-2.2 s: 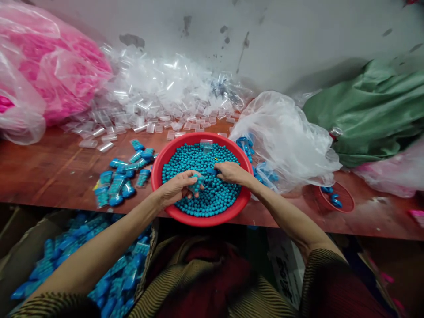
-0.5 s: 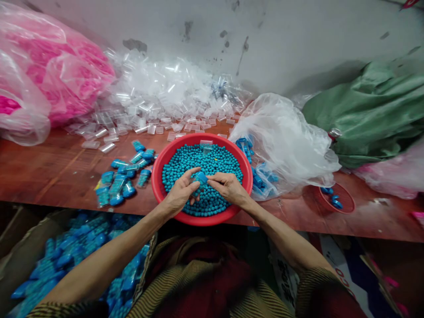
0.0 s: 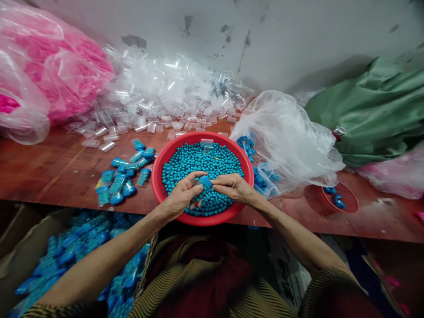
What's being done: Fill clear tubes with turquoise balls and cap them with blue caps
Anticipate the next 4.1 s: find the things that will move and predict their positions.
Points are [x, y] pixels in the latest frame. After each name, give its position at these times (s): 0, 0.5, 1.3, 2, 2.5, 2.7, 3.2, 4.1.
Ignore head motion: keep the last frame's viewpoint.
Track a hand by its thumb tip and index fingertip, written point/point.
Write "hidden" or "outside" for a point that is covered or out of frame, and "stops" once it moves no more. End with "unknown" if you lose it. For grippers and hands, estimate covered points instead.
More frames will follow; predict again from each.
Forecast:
clear tube of turquoise balls: [201, 189] [201, 191] [201, 189] [183, 180] [120, 166] hidden hidden hidden
blue cap: [205, 182] [203, 184] [201, 179] [185, 173] [121, 162] hidden hidden hidden
clear plastic tube: [207, 144] [207, 144] [207, 144] [207, 144] [207, 144] [207, 144] [204, 145] [202, 160]
left hand: [206, 185]/[207, 175] [206, 184]/[205, 178] [207, 184]/[205, 171] [184, 176]/[185, 168] [129, 158]/[129, 152] [173, 153]/[176, 150] [198, 156]/[200, 154] [201, 154]/[197, 156]
right hand: [211, 189]/[208, 192] [211, 188]/[204, 187] [195, 203]/[197, 170] [195, 200]/[196, 171] [215, 160]/[212, 156] [209, 151]/[208, 150] [200, 155]/[202, 158] [198, 168]/[201, 172]

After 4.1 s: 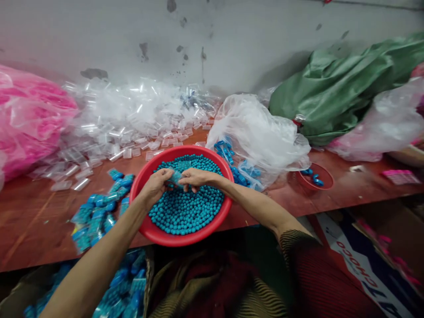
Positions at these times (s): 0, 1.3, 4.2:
clear plastic tube: [176, 178] [183, 172] hidden
left hand: [178, 171]/[176, 173] [178, 172]/[173, 174] [200, 162]/[199, 163]
right hand: [179, 184]/[183, 187] [187, 180]/[189, 177] [237, 125]/[236, 117]

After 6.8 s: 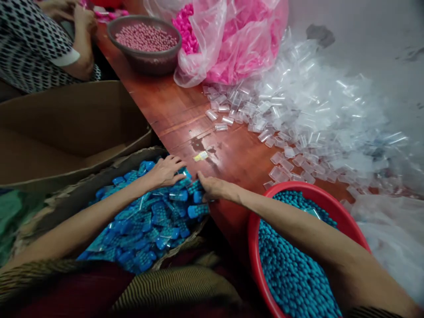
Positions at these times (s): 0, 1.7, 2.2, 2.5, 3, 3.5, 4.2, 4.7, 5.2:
bunch of empty clear tubes: hidden hidden [309, 156] [330, 168] [338, 201] [315, 211] [315, 222] [303, 213] [318, 234]

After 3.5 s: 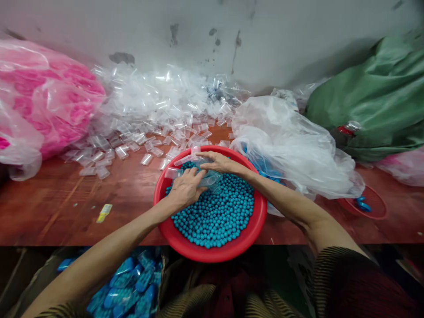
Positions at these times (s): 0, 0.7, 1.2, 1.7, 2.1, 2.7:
bunch of empty clear tubes: [197, 169] [206, 174] [202, 174] [207, 181] [206, 177] [201, 175]
left hand: [204, 185]/[206, 173] [194, 170]/[194, 161] [195, 167]/[193, 162] [198, 172]/[196, 164] [193, 169]/[188, 158] [204, 191]/[206, 188]
right hand: [200, 165]/[194, 155] [222, 165]/[216, 162] [203, 162]/[202, 160] [202, 170]/[200, 170] [219, 167]/[218, 166] [232, 189]/[226, 183]

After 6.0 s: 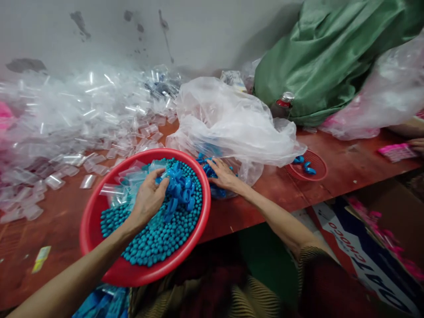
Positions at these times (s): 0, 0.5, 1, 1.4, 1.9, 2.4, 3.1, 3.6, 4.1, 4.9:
handful of blue caps: [178, 189] [167, 191] stops
clear tube of turquoise balls: hidden hidden [163, 219] [148, 229] [149, 228] [159, 214] [135, 233] [151, 219] [138, 225] [136, 232]
blue cap: hidden hidden hidden hidden hidden hidden hidden hidden [167, 201] [139, 223]
left hand: [170, 178]/[167, 169] [143, 212]/[145, 203] [160, 224]/[161, 217] [147, 230]/[153, 220] [148, 237]/[148, 234] [169, 215]/[166, 210] [134, 234]/[145, 220] [159, 221]/[156, 222] [140, 222]/[142, 219] [137, 228]/[141, 215]
right hand: [206, 176]/[206, 159] [210, 155]/[206, 155] [161, 197]/[151, 190] [154, 224]/[149, 222] [155, 227]/[149, 224] [179, 194]/[178, 192] [164, 210]/[166, 209] [172, 210]/[174, 204] [174, 206]/[165, 204] [145, 225]/[141, 222]

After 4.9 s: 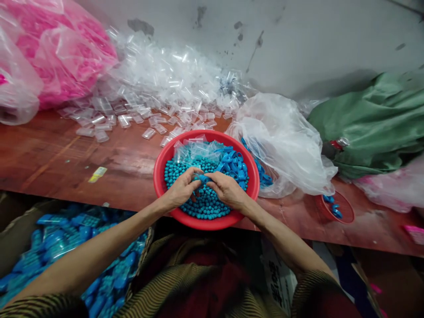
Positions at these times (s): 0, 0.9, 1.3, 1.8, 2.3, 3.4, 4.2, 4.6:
clear tube of turquoise balls: [198, 185] [204, 184] [204, 185] [200, 186] [198, 186] [195, 187] [143, 201] hidden
blue cap: [202, 179] [207, 177] [208, 178] [202, 179] [201, 178] [195, 175] [150, 186] hidden
left hand: [204, 182]/[203, 175] [206, 186]/[208, 173] [207, 185]/[209, 169] [205, 182]/[206, 174] [203, 181]/[205, 174] [199, 178]/[200, 173] [151, 190]/[153, 179] [146, 185]/[149, 176]
right hand: [208, 184]/[202, 180] [211, 179]/[211, 178] [211, 180]/[212, 180] [205, 181]/[206, 181] [206, 183]/[205, 179] [186, 195]/[196, 169] [213, 188]/[207, 180] [199, 184]/[192, 176]

